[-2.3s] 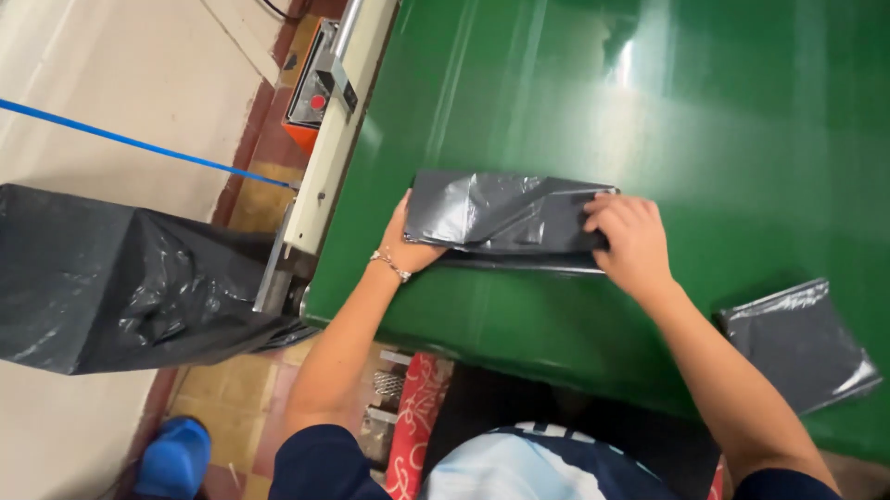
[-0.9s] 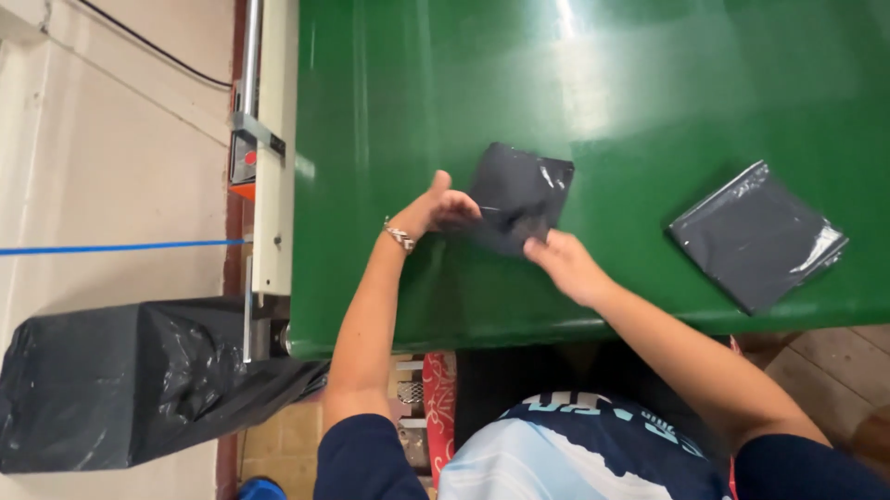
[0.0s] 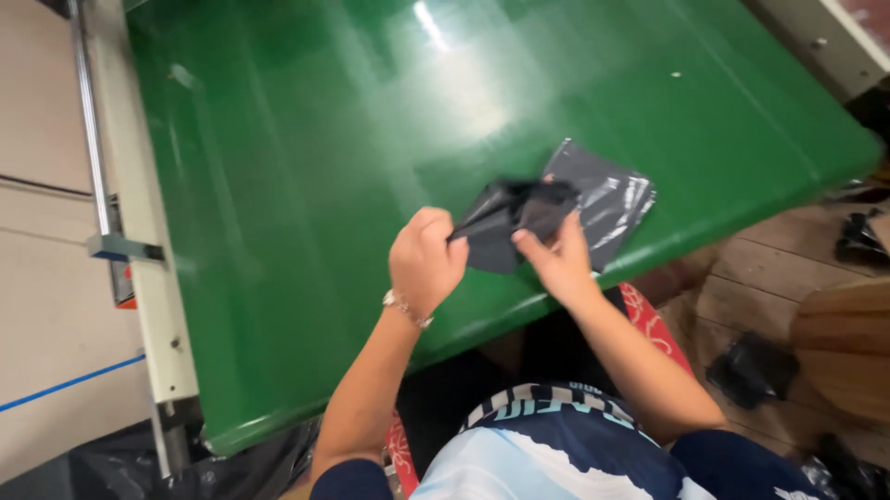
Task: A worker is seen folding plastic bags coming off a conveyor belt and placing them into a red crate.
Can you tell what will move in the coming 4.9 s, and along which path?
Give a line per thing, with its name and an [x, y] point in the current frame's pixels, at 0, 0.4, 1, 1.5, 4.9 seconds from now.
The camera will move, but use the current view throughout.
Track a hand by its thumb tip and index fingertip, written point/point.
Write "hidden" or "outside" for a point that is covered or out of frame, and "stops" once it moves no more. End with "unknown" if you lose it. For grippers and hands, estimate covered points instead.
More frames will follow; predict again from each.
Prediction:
black plastic bag: [512, 222] [606, 203] [603, 207] outside outside
left hand: [459, 230]/[449, 225] [561, 183]/[546, 184] [579, 186]/[557, 170] [787, 341]/[785, 317] unknown
right hand: [518, 234]/[550, 183] [627, 216]/[678, 169] [619, 220]/[684, 148] outside outside

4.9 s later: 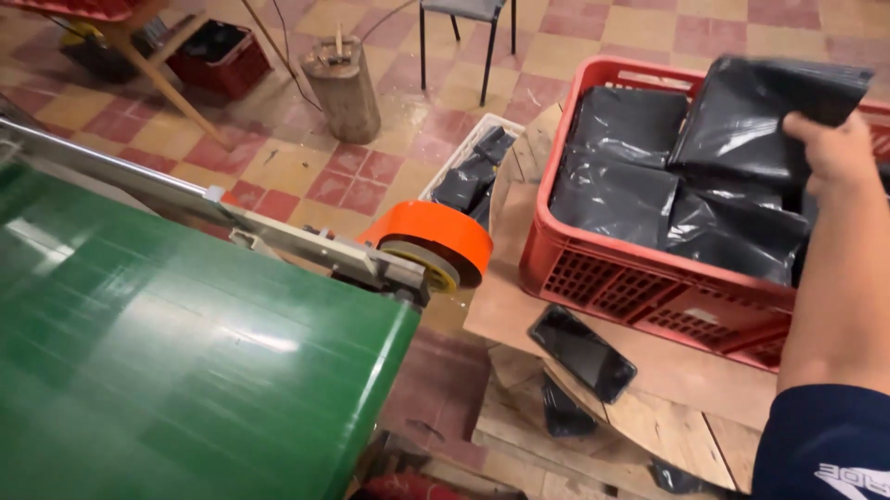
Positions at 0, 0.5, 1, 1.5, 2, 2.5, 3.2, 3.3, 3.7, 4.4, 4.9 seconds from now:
black plastic bag: [765, 118] [735, 144] hidden hidden hidden hidden hidden hidden hidden hidden hidden
black plastic bag: hidden hidden outside outside outside outside [179, 474] [181, 473] [168, 480] outside outside
right hand: [784, 116]/[812, 97] [739, 152]/[767, 146] [498, 267]/[506, 234] [294, 429]/[319, 377] [288, 414]/[306, 377] [302, 487]/[283, 472] [184, 372]/[191, 358] [187, 367]/[195, 353] [167, 374]/[171, 347] [157, 421]/[134, 419] [255, 459]/[242, 470]

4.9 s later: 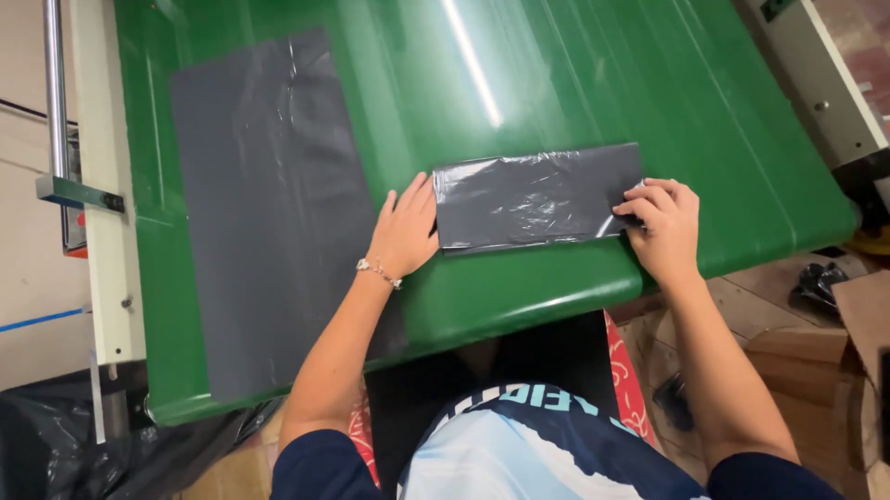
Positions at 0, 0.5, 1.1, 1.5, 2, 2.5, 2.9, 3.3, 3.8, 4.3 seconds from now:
black plastic bag: [537, 197] [536, 201] [586, 204] [585, 205] [558, 208] stops
black plastic bag: [275, 208] [275, 208] [275, 208] [275, 208] [284, 228] [284, 208] [269, 202] [274, 208] [313, 236] [372, 210]
left hand: [441, 232]/[437, 193] [473, 248]/[467, 256] [554, 169]/[551, 194] [542, 194]/[517, 183] [361, 371]/[331, 319] [338, 345]/[329, 338] [339, 331]/[333, 320] [344, 362]/[315, 322] [250, 383]/[254, 366] [246, 187]/[241, 184]
right hand: [624, 216]/[621, 216] [587, 251]/[573, 217] [608, 246]/[596, 238] [621, 248]/[629, 234] [409, 364]/[376, 305] [385, 347]/[345, 301] [353, 322]/[340, 304] [344, 293]/[329, 295] [396, 328]/[380, 316] [403, 144]/[404, 137]

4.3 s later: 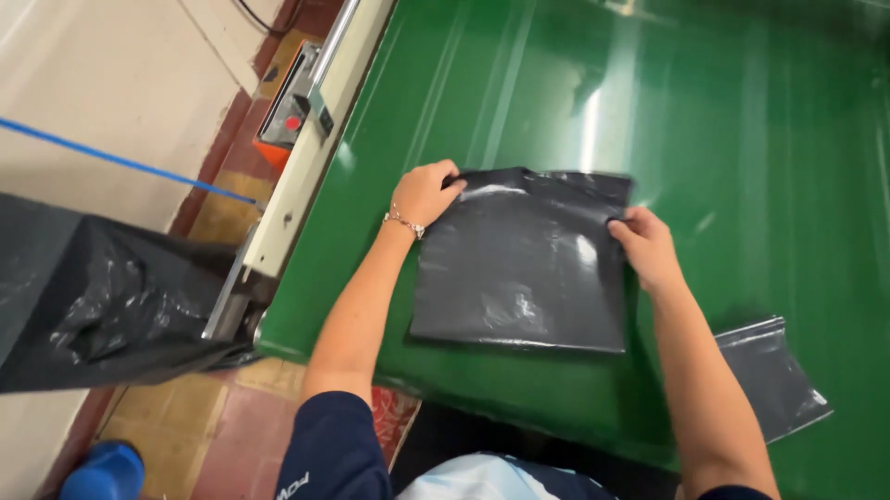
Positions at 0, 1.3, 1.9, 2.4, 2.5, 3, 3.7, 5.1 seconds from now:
black plastic bag: [523, 260] [508, 300] [516, 303] [551, 331] [550, 320] [554, 311] [773, 391] outside
left hand: [461, 189]/[457, 183] [418, 274]/[406, 250] [449, 345]/[449, 339] [521, 360]/[506, 371] [516, 291]/[514, 334] [539, 291]/[522, 279] [762, 353]/[738, 341] outside
right hand: [612, 230]/[615, 225] [584, 338]/[575, 335] [586, 345]/[580, 345] [523, 397]/[511, 383] [546, 384]/[532, 377] [577, 355]/[579, 334] [786, 424]/[873, 432] outside

